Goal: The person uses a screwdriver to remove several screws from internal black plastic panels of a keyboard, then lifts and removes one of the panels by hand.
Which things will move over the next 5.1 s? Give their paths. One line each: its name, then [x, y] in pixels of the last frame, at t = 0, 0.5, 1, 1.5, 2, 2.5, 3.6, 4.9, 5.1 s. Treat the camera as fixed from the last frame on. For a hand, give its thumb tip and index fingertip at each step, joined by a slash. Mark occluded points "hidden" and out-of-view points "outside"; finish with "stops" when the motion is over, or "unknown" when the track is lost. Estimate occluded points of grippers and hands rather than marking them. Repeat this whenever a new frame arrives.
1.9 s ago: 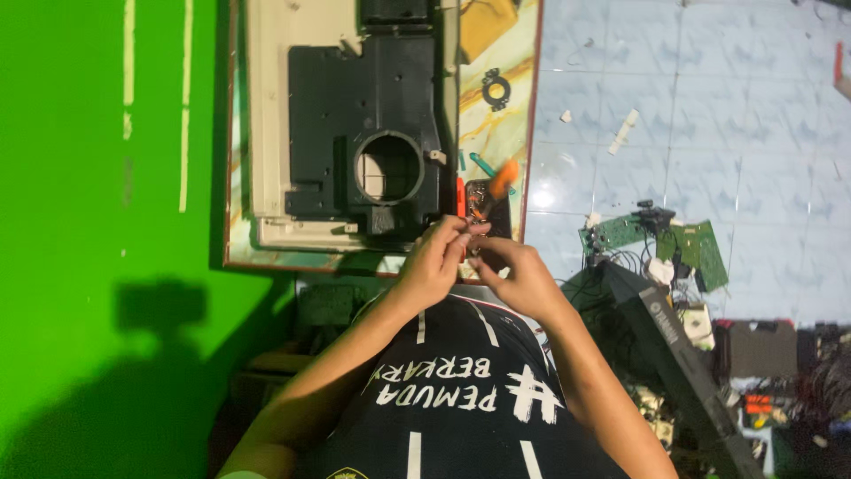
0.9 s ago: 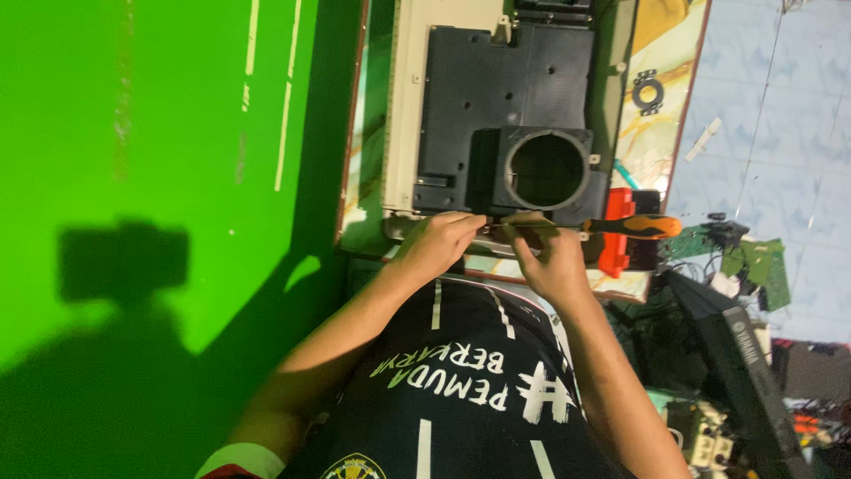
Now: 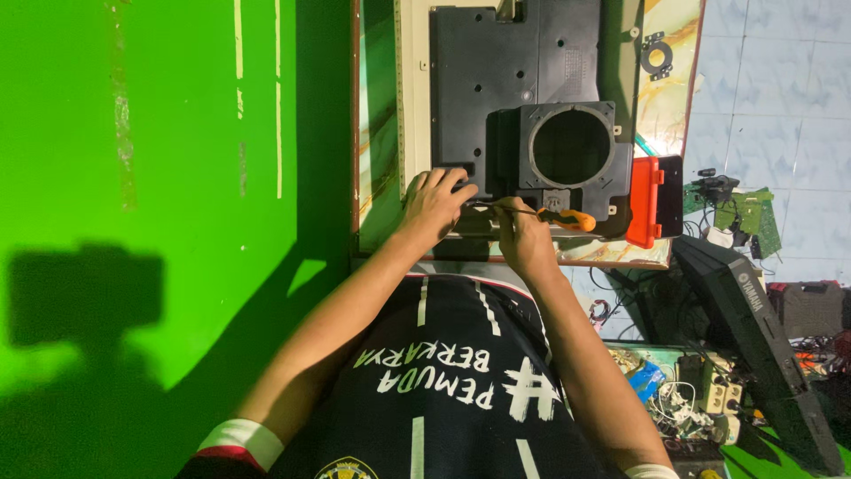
orange and black screwdriver: [551, 217] [519, 211] [499, 209] [503, 213] [503, 219] [507, 219] [506, 213] [525, 223] [520, 228]
left hand: [455, 209]/[474, 189] [471, 217]/[500, 188] [505, 227]/[522, 201] [487, 235]/[497, 218] [496, 228]/[502, 215] [487, 219]/[498, 211] [503, 231]/[509, 203] [475, 200]/[481, 188] [461, 207]/[466, 200]
right hand: [503, 212]/[498, 204] [494, 215]/[488, 202] [522, 219]/[520, 194] [490, 216]/[502, 195] [499, 232]/[491, 196] [506, 242]/[497, 194] [492, 237]/[504, 195] [497, 232]/[496, 220] [488, 229]/[489, 219]

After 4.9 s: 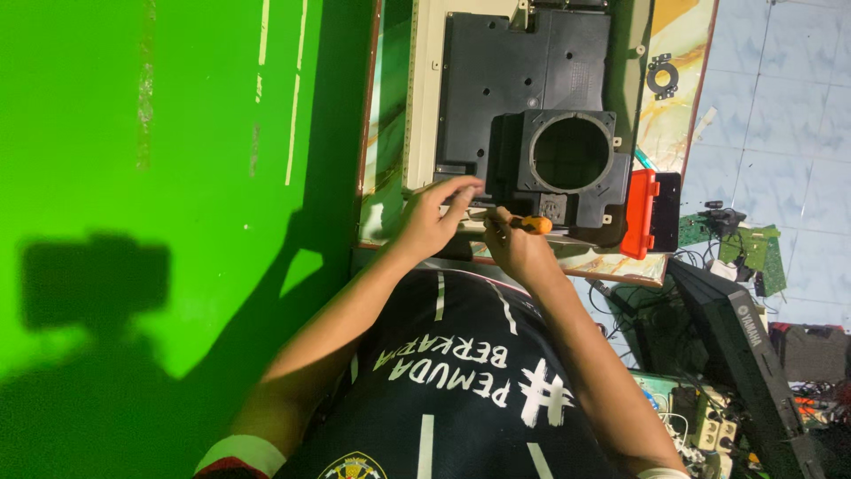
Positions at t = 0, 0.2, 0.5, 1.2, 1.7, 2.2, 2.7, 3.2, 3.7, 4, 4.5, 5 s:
orange and black screwdriver: [521, 222] [515, 227] [522, 229] [543, 212] [450, 139] [472, 158] [680, 145] [732, 155] [848, 202] [740, 244] [544, 214] [513, 215]
left hand: [472, 191]/[479, 182] [459, 199]/[465, 195] [458, 208]/[464, 200] [460, 215]/[463, 211] [454, 195]/[461, 178] [489, 204]/[503, 193] [604, 214]/[596, 217] [686, 232]/[684, 220] [673, 239]/[663, 222] [567, 209]/[578, 196] [435, 211]/[440, 191] [422, 212]/[440, 188]
right hand: [493, 229]/[493, 217] [485, 226]/[486, 215] [486, 222]/[492, 219] [474, 213]/[476, 203] [465, 207]/[468, 189] [496, 212]/[499, 206] [653, 227]/[651, 223] [709, 226]/[709, 215] [733, 230]/[712, 223] [619, 217]/[611, 208] [472, 210]/[474, 204] [460, 206]/[460, 200]

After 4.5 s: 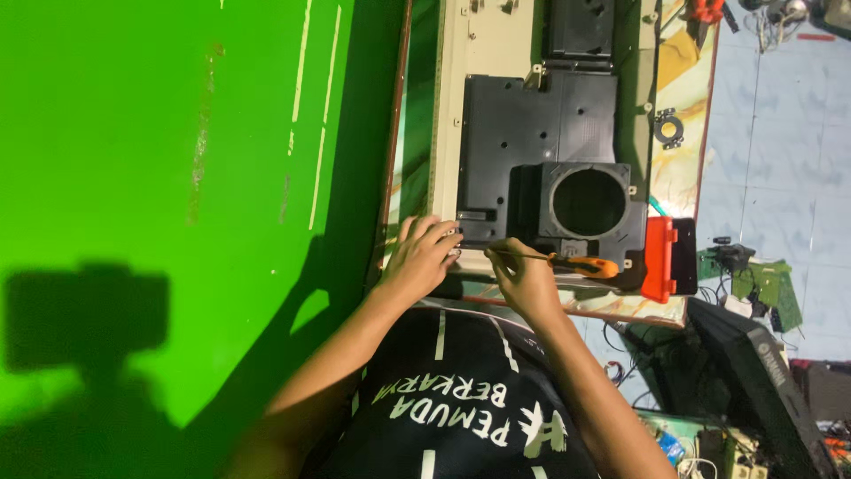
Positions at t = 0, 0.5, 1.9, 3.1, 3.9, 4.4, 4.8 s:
orange and black screwdriver: [561, 261] [530, 261] [482, 244] [471, 240] [474, 237] [471, 242] [469, 245]
left hand: [454, 258]/[459, 238] [440, 257]/[457, 235] [470, 255]/[486, 227] [463, 252]/[471, 243] [473, 252]/[476, 234] [469, 252]/[480, 241] [471, 257]/[473, 248]
right hand: [491, 257]/[493, 252] [478, 253]/[478, 247] [483, 263]/[483, 250] [463, 248]/[467, 220] [467, 240]/[472, 212] [467, 263]/[462, 229] [460, 274]/[454, 224]

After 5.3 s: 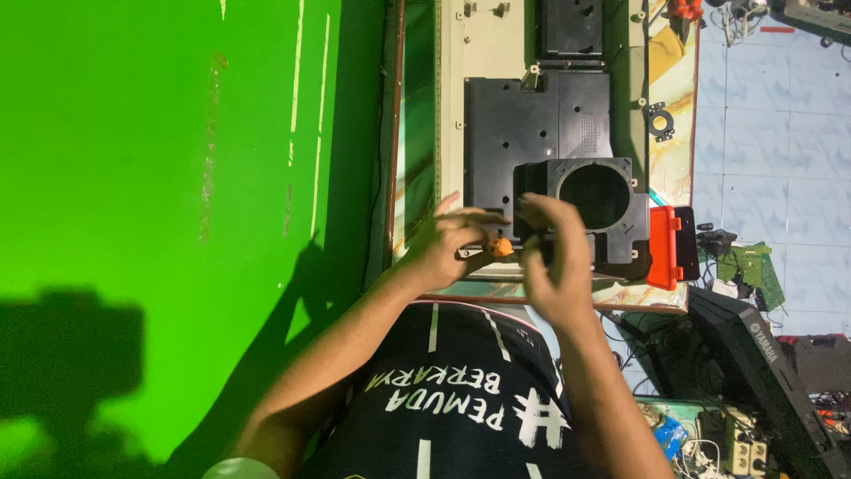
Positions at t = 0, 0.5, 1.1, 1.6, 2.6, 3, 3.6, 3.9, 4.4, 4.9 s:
orange and black screwdriver: [496, 246] [507, 237] [511, 234] [511, 238] [540, 236] [610, 169] [511, 190] [526, 226] [654, 189] [740, 241]
left hand: [503, 256]/[502, 245] [500, 256]/[499, 231] [453, 261]/[456, 245] [458, 264]/[457, 246] [466, 252]/[463, 249] [460, 253]/[468, 243] [503, 246]/[503, 265] [570, 260]/[576, 260] [660, 259]/[652, 257] [710, 272]/[710, 279]
right hand: [536, 247]/[528, 198] [487, 257]/[479, 248] [484, 244]/[482, 240] [484, 247]/[482, 242] [493, 251]/[490, 243] [510, 229]/[505, 222] [508, 263]/[510, 254] [560, 285]/[562, 270] [707, 291]/[707, 280] [743, 282]/[740, 258]

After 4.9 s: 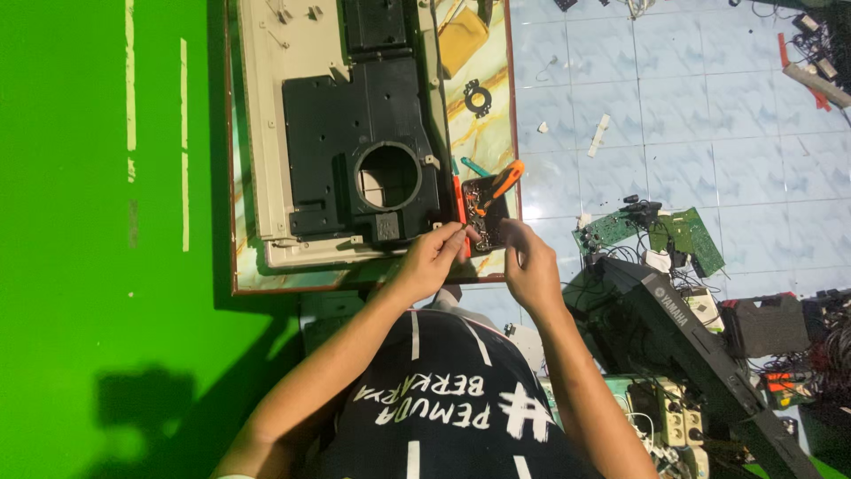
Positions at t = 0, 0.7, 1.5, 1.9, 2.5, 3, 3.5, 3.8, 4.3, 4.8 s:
orange and black screwdriver: [489, 200] [435, 225] [330, 202] [332, 208] [323, 209] [318, 206] [288, 196] [236, 182] hidden hidden
left hand: [463, 233]/[475, 240] [366, 235]/[371, 216] [280, 230]/[279, 196] [286, 229]/[285, 196] [285, 232]/[288, 198] [265, 210]/[273, 184] [259, 200]/[265, 181] [257, 197]/[263, 183] [248, 198]/[251, 189] [248, 195]/[260, 186]
right hand: [508, 240]/[504, 217] [381, 238]/[379, 226] [285, 208]/[288, 204] [295, 210]/[291, 203] [292, 209]/[288, 202] [296, 212]/[293, 204] [289, 213]/[287, 208] [208, 185]/[211, 161] [194, 185]/[178, 168] [201, 182]/[186, 163]

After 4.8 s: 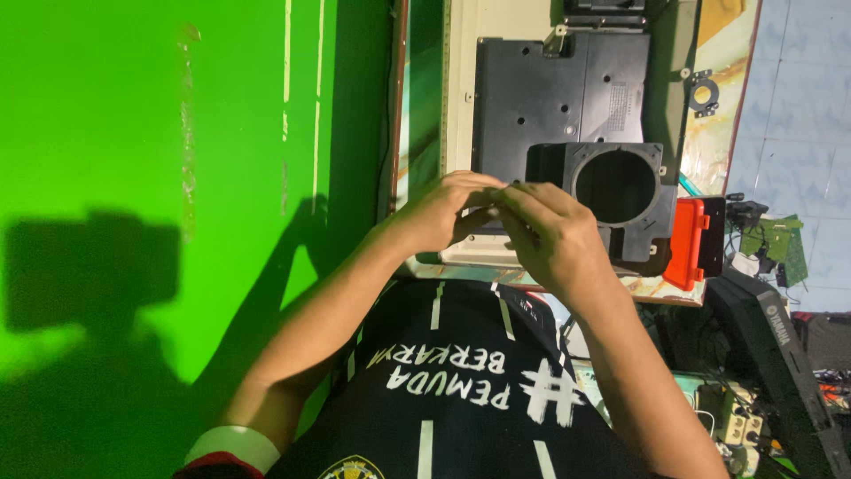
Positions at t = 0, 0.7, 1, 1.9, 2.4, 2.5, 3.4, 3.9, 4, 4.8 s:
orange and black screwdriver: hidden [520, 191] [521, 195] [521, 196] [514, 199] [513, 199] [499, 205] [507, 203] [501, 201] [505, 185]
left hand: [501, 210]/[505, 197] [505, 204]/[508, 202] [499, 210]/[510, 197] [491, 203]/[497, 203] [501, 217]/[499, 207] [502, 221]/[499, 195] [497, 219]/[509, 188] [495, 215]/[504, 198] [493, 214]/[501, 201] [517, 215]/[510, 176]
right hand: [502, 210]/[499, 189] [506, 195]/[524, 196] [512, 202]/[523, 188] [501, 198]/[531, 179] [514, 219]/[517, 202] [511, 224]/[506, 200] [491, 215]/[498, 189] [493, 216]/[494, 167] [495, 222]/[484, 165] [489, 209]/[482, 201]

